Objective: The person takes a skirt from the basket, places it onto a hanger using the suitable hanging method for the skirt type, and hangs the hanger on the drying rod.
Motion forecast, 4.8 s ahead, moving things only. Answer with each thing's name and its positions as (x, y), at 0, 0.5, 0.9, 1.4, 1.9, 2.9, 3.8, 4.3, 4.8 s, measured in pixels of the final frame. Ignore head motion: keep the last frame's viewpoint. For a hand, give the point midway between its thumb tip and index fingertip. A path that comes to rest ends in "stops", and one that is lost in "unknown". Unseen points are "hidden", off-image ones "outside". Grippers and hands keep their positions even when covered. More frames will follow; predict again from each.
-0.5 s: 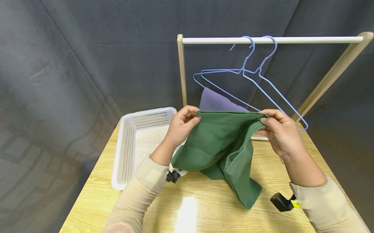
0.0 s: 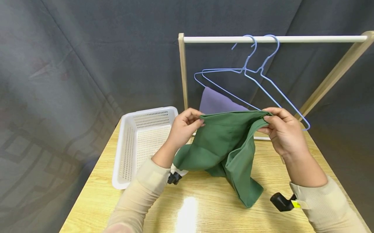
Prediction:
green skirt: (227, 150) (230, 152) (231, 153) (233, 154) (233, 155) (233, 154) (236, 155) (235, 155) (232, 156)
left hand: (205, 119) (208, 124) (209, 128) (213, 137) (215, 142) (215, 142) (217, 148) (216, 143) (214, 139)

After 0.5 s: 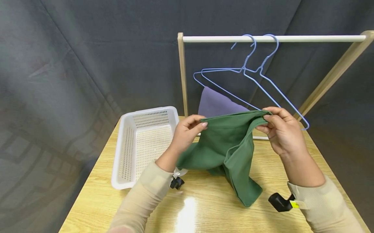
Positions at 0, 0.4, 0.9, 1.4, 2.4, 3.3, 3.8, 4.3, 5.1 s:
green skirt: (229, 151) (231, 152) (232, 153) (233, 154) (233, 154) (235, 154) (235, 154) (232, 155) (225, 158)
left hand: (208, 123) (209, 128) (213, 137) (214, 142) (214, 142) (217, 147) (216, 142) (214, 139) (210, 132)
right hand: (268, 112) (268, 111) (269, 111) (267, 110) (263, 110) (268, 111) (268, 111) (268, 113) (268, 121)

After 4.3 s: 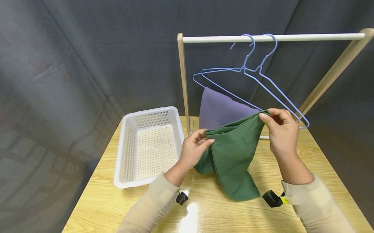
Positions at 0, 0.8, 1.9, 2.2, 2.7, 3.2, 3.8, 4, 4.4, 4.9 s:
green skirt: (232, 154) (225, 157) (224, 158) (224, 158) (222, 158) (222, 157) (222, 153) (221, 153) (220, 151) (218, 150)
left hand: (214, 138) (210, 131) (210, 131) (211, 132) (209, 129) (211, 130) (210, 120) (209, 126) (211, 125) (207, 121)
right hand: (268, 112) (268, 120) (269, 126) (270, 125) (272, 124) (270, 123) (269, 118) (271, 118) (272, 118) (256, 132)

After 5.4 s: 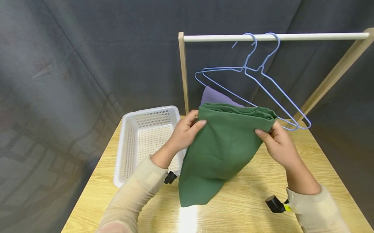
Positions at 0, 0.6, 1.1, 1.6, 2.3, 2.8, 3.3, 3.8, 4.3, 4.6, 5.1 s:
green skirt: (220, 150) (231, 145) (231, 147) (232, 147) (231, 149) (231, 148) (226, 160) (226, 165) (225, 166) (223, 166) (221, 167)
left hand: (207, 118) (207, 116) (207, 115) (208, 122) (215, 141) (215, 140) (208, 137) (209, 137) (204, 138) stops
right hand: (258, 125) (272, 118) (269, 112) (273, 109) (271, 107) (269, 114) (264, 124) (263, 128) (267, 131) (276, 123) (311, 105)

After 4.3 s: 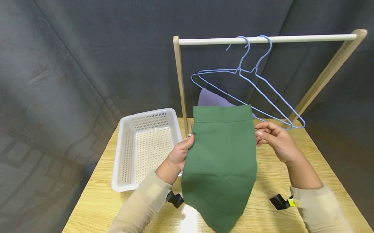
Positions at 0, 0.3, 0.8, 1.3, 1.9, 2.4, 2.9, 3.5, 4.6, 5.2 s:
green skirt: (221, 166) (219, 166) (217, 167) (217, 168) (215, 169) (214, 170) stops
blue wire hanger: (252, 89) (252, 89) (252, 89) (253, 89) (250, 90) (252, 90) (257, 90) (258, 91) (271, 91) (280, 91)
left hand: (200, 139) (199, 140) (198, 139) (198, 140) (196, 142) stops
right hand: (261, 131) (270, 123) (303, 105) (300, 107) (294, 117) (299, 121) (306, 122) (308, 124) (323, 127) (334, 130)

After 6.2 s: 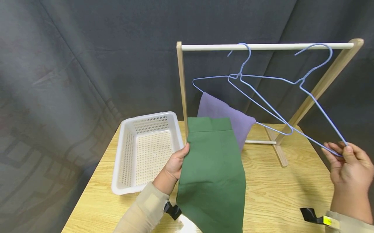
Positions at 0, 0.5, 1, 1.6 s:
blue wire hanger: (293, 105) (305, 106) (306, 113) (301, 122)
right hand: (353, 145) (365, 149) (368, 154) (369, 157)

